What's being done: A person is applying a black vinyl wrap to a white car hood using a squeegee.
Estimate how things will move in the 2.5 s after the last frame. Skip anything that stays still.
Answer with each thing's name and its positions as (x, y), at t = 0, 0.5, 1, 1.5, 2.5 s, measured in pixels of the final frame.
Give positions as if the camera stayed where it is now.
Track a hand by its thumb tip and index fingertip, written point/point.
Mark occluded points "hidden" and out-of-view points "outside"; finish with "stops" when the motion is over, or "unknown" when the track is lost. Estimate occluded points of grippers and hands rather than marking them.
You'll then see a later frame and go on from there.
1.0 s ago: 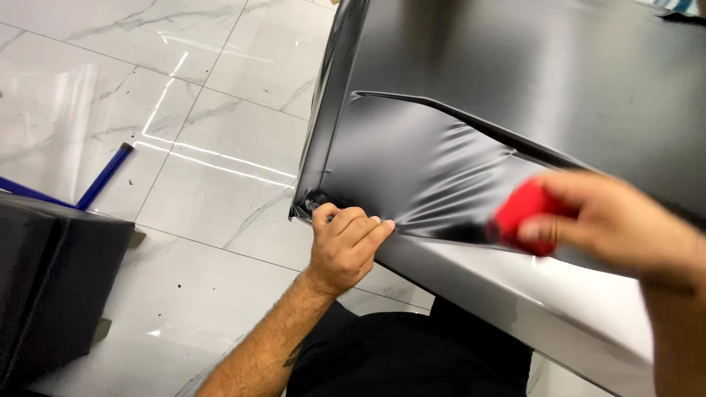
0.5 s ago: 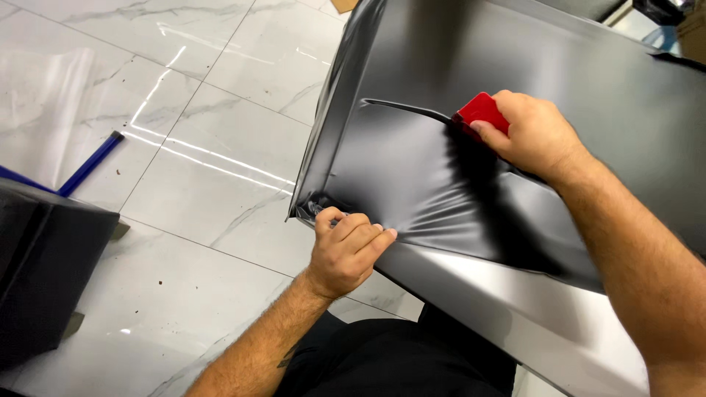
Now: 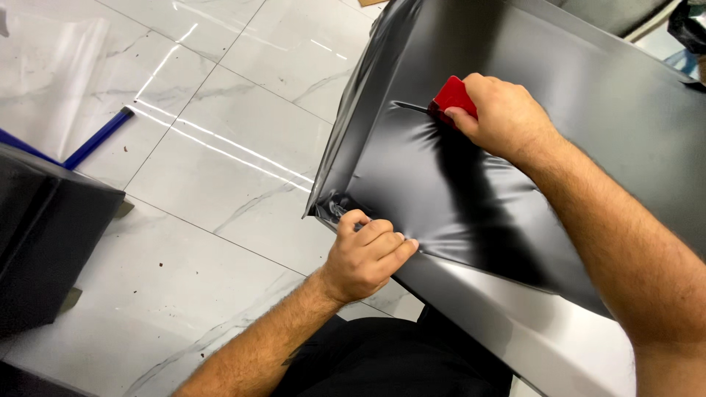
red squeegee: (452, 99) (410, 86) (409, 84) (455, 114) (509, 128)
left hand: (402, 242)/(413, 246) (405, 241)/(412, 245) (401, 241)/(413, 247) (401, 242)/(411, 247) (390, 234)/(411, 244)
right hand: (452, 111)/(468, 97) (409, 100)/(432, 90) (416, 97)/(429, 91) (464, 128)/(475, 116) (508, 137)/(530, 140)

